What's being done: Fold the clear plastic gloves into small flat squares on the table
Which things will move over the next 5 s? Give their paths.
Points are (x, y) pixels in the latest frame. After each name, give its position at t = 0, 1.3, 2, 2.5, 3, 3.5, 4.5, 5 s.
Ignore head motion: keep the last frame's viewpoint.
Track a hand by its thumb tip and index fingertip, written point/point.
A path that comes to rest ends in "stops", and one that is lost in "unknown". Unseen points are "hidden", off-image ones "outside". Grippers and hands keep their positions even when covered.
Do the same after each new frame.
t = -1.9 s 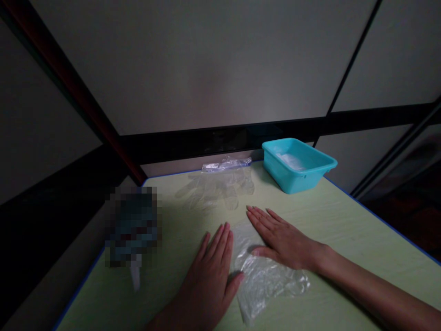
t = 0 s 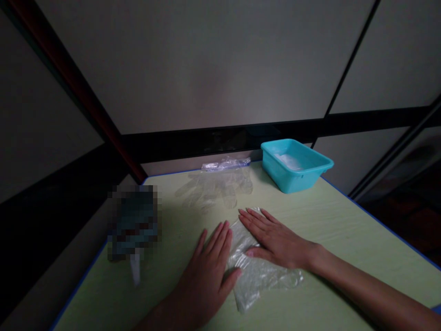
clear plastic glove: (254, 260) (254, 260) (254, 260) (254, 260) (254, 260) (254, 259) (246, 246) (246, 246)

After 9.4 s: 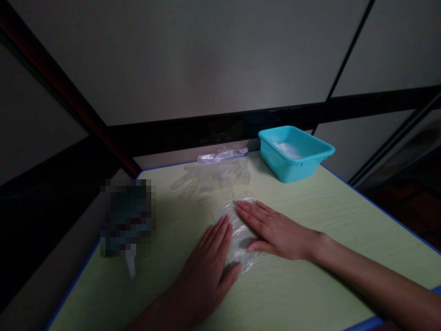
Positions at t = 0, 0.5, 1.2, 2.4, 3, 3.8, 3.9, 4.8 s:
left hand: (235, 264)/(235, 229) (230, 255)/(232, 226) (228, 251)/(235, 234) (230, 253)/(239, 235) (230, 253)/(239, 234) (228, 252)/(231, 225) (226, 247)/(231, 227) (227, 247)/(235, 247)
right hand: (247, 255)/(237, 210) (247, 250)/(235, 214) (248, 247)/(235, 224) (249, 246)/(235, 223) (249, 246)/(236, 223) (256, 256)/(242, 237) (258, 262)/(255, 252) (255, 259)/(266, 258)

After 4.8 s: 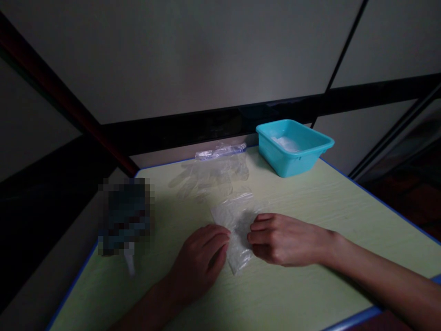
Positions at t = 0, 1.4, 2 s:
left hand: (225, 243)/(233, 243) (230, 251)/(239, 248) (229, 251)/(238, 251)
right hand: (253, 254)/(264, 253) (268, 208)/(266, 211) (260, 251)/(247, 223)

